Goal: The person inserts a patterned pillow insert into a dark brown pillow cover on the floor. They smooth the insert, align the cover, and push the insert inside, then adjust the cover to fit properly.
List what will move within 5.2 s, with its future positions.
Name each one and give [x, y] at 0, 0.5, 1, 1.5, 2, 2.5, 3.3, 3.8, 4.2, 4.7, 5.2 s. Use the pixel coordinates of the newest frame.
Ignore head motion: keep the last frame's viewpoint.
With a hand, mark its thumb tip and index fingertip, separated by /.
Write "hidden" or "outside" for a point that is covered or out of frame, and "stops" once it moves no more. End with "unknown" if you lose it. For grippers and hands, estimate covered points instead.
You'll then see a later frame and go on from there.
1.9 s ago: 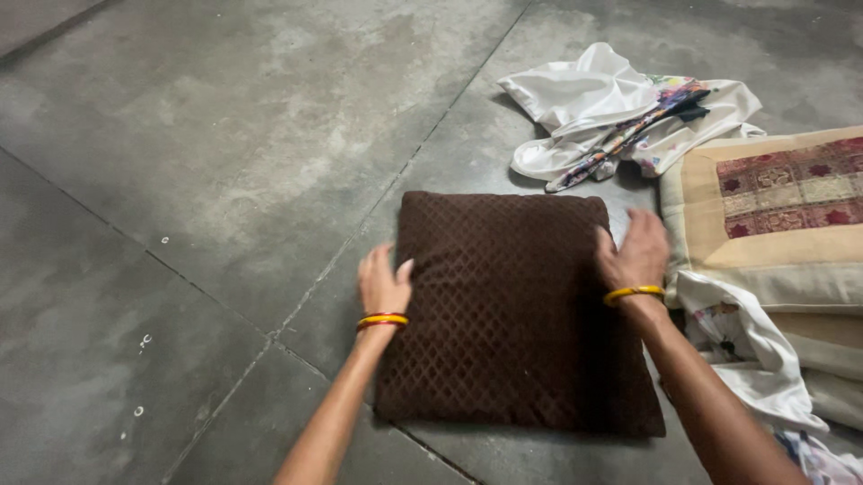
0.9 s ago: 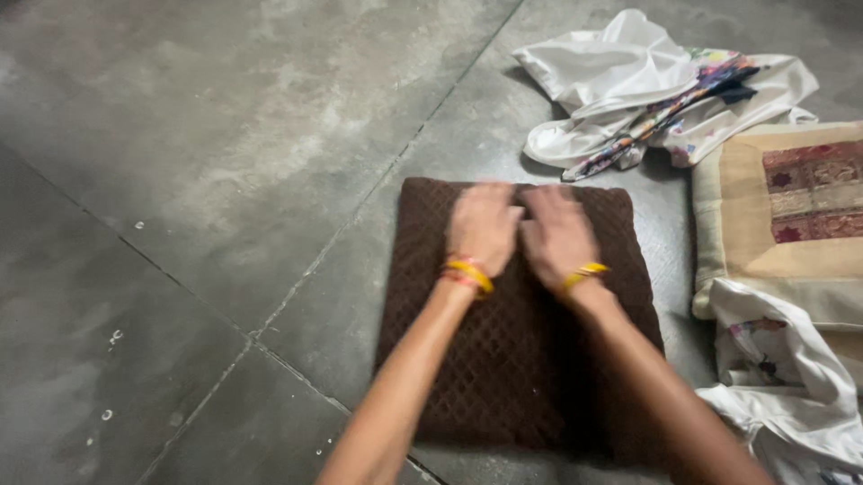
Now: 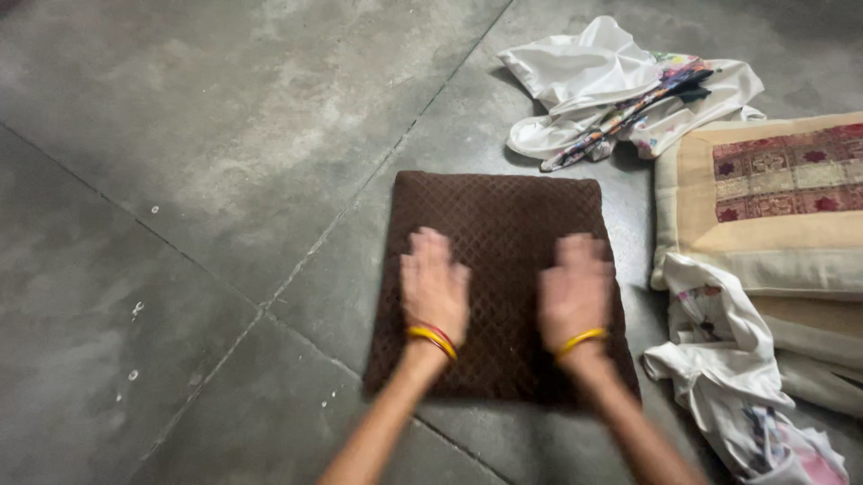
dark brown quilted cushion: [500, 286] [500, 286] [500, 286] [500, 286] [500, 286] [500, 286] [507, 264] [533, 162] [529, 166] [513, 206] [503, 218]
crumpled white floral cloth: [735, 370] [735, 370] [735, 370] [735, 370] [506, 323] [626, 288] [687, 351] [423, 323] [567, 249] [439, 348] [398, 380]
left hand: [461, 273]/[437, 240] [402, 311]/[383, 277] [462, 302]/[457, 267] [461, 299]/[456, 265] [446, 306]/[447, 271] [451, 300]/[450, 264] [495, 321]/[505, 286] [499, 184]/[489, 169] [498, 200]/[494, 180] [520, 272]/[520, 236] [530, 313]/[518, 256]
right hand: [551, 280]/[567, 250] [631, 328]/[642, 302] [610, 311]/[644, 281] [666, 362]/[701, 312] [471, 343]/[468, 306] [582, 312]/[596, 290] [661, 367]/[758, 371] [467, 329]/[463, 315] [574, 242]/[597, 223] [466, 350]/[452, 316] [408, 381]/[412, 335]

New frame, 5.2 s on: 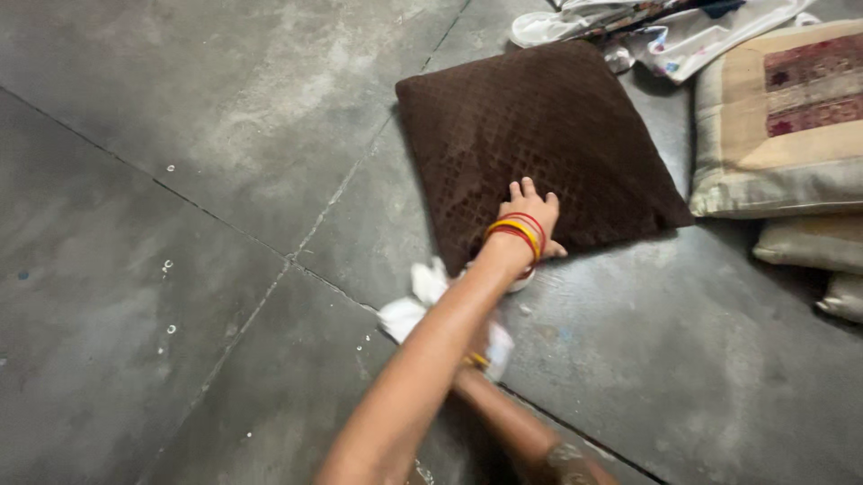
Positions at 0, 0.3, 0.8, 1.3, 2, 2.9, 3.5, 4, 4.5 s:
dark brown quilted cushion: [533, 151] [538, 155] [541, 170] [554, 243] [554, 243] [554, 243] [554, 243] [554, 243] [532, 202]
crumpled white floral cloth: [429, 321] [264, 252] [300, 281] stops
left hand: [562, 252]/[548, 194] [550, 203]/[543, 192] [531, 241]/[539, 220] [551, 280]/[548, 237] [546, 277]/[538, 233] [514, 265]/[514, 225] [515, 271]/[517, 230] [511, 271]/[519, 225] [460, 185]/[412, 169]
right hand: [439, 323]/[441, 277] [312, 260]/[272, 212] [587, 270]/[573, 255] [566, 253]/[586, 207] [555, 286]/[575, 246] [670, 288]/[677, 282] [731, 299]/[796, 280] [653, 174]/[674, 143] [628, 152]/[656, 135]

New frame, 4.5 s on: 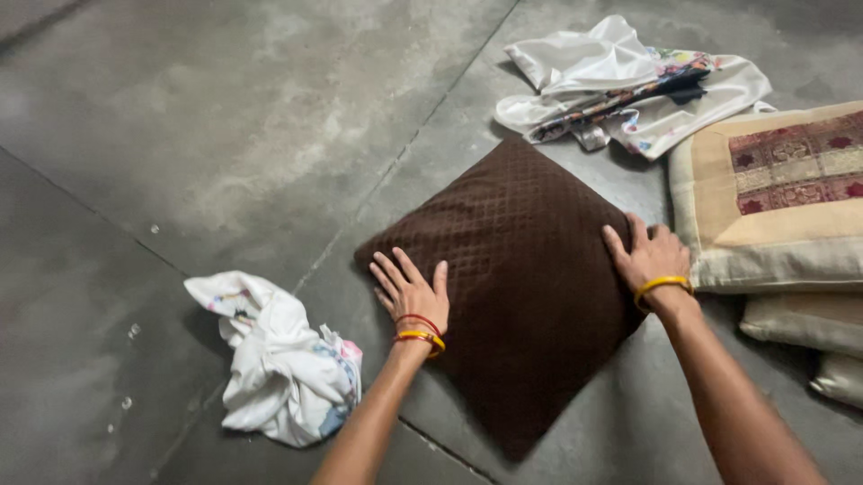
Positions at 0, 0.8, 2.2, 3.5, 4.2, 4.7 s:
dark brown quilted cushion: [515, 286] [494, 327] [498, 307] [532, 295] [527, 306] [525, 311]
left hand: [443, 262]/[394, 243] [602, 343]/[606, 291] [358, 272]/[356, 279] [416, 350]/[417, 323] [390, 296]/[391, 295] [399, 266]/[383, 273]
right hand: [608, 234]/[634, 217] [577, 321]/[589, 275] [615, 279]/[616, 286] [656, 369]/[665, 372] [671, 305]/[665, 307] [651, 269]/[651, 273]

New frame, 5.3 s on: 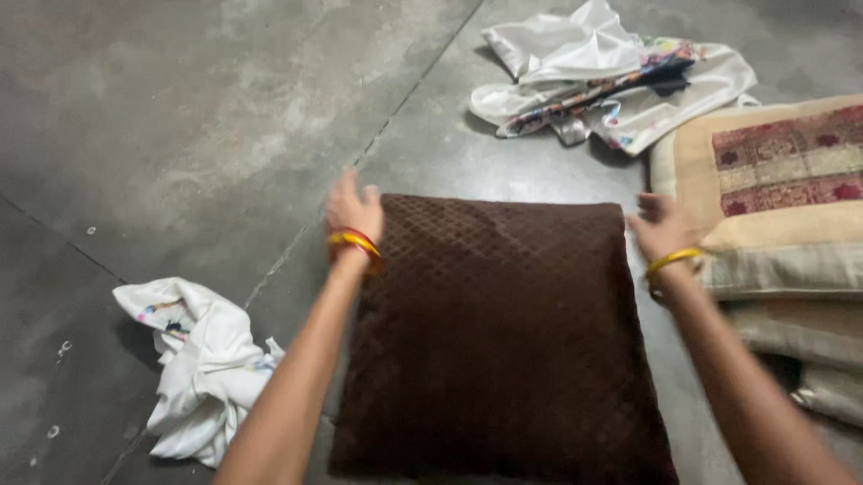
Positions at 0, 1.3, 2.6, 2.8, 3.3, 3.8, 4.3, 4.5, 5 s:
dark brown quilted cushion: [502, 334] [502, 334] [502, 334] [502, 334] [538, 215] [518, 356] stops
left hand: [384, 190]/[365, 168] [458, 347]/[412, 301] [495, 290]/[483, 241] [439, 275]/[411, 239] [316, 170]/[372, 162] [372, 258]/[386, 277] [457, 268]/[439, 228] [404, 287]/[384, 255] [417, 275]/[404, 274]
right hand: [629, 214]/[637, 196] [583, 387]/[603, 335] [535, 288]/[526, 246] [589, 265]/[599, 229] [765, 183]/[688, 168] [690, 285]/[664, 281] [542, 255]/[547, 219] [603, 259]/[621, 229] [520, 282]/[525, 271]

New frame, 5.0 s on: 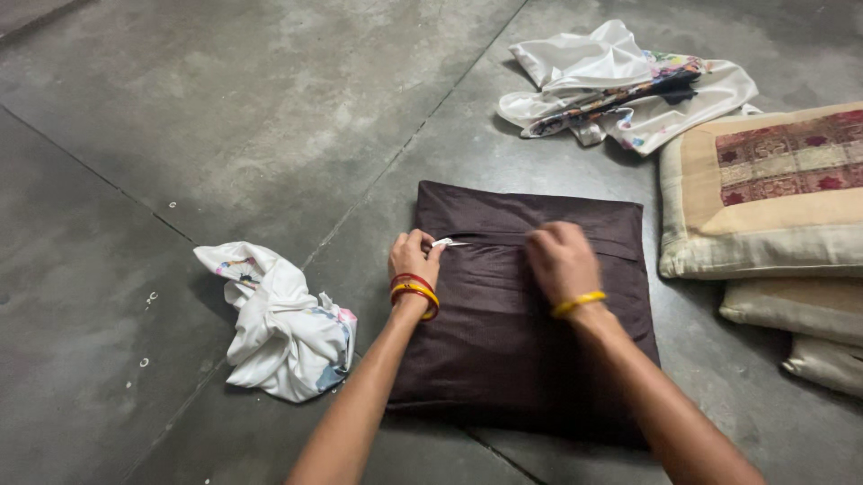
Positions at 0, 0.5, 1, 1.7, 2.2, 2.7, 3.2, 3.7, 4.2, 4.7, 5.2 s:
dark brown quilted cushion: [526, 307] [526, 307] [526, 307] [582, 328] outside hidden hidden hidden hidden hidden hidden
empty dark brown cushion cover: hidden hidden hidden hidden hidden outside outside outside hidden [611, 122] [471, 68]
left hand: [442, 245]/[431, 244] [456, 242]/[450, 240] [440, 253]/[440, 243] [476, 214]/[451, 251] outside unknown
right hand: [530, 246]/[535, 237] [464, 226]/[471, 226] [489, 257]/[480, 250] [667, 291]/[681, 297] outside outside outside outside [757, 185]/[769, 157] [735, 44]/[747, 15] [605, 215]/[592, 189]

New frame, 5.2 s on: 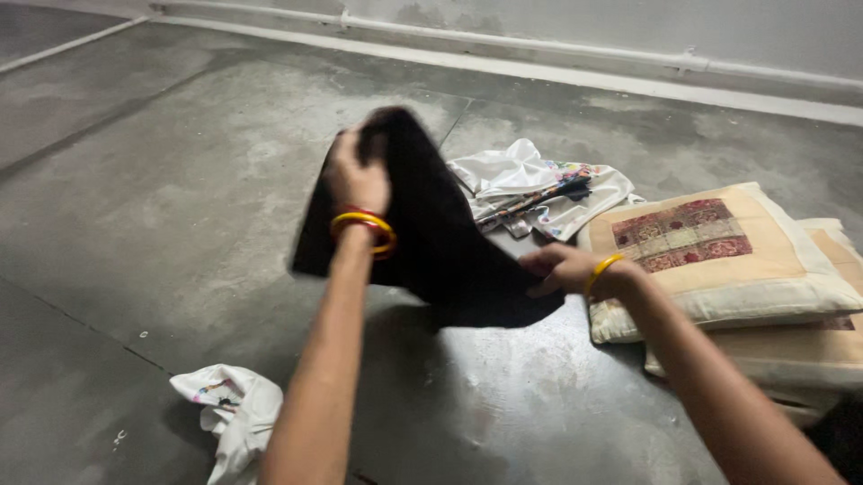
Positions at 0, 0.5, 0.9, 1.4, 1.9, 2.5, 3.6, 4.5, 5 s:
empty dark brown cushion cover: [411, 229] [455, 393] [467, 383] [414, 302] [426, 337] [436, 336] [441, 343] [389, 350] [294, 289]
left hand: [384, 145]/[371, 130] [506, 328]/[507, 295] [394, 369]/[393, 338] [436, 354]/[432, 327] [482, 391]/[485, 387] [503, 369]/[519, 361] [369, 382]/[373, 380] [417, 370]/[428, 343] [385, 313]/[375, 301]
right hand: [537, 294]/[523, 273] [600, 373]/[599, 370] [540, 379]/[536, 350] [499, 364]/[489, 344] [529, 363]/[525, 356] [526, 367]/[543, 350] [534, 354]/[534, 348] [493, 342]/[488, 317] [511, 331]/[517, 311]

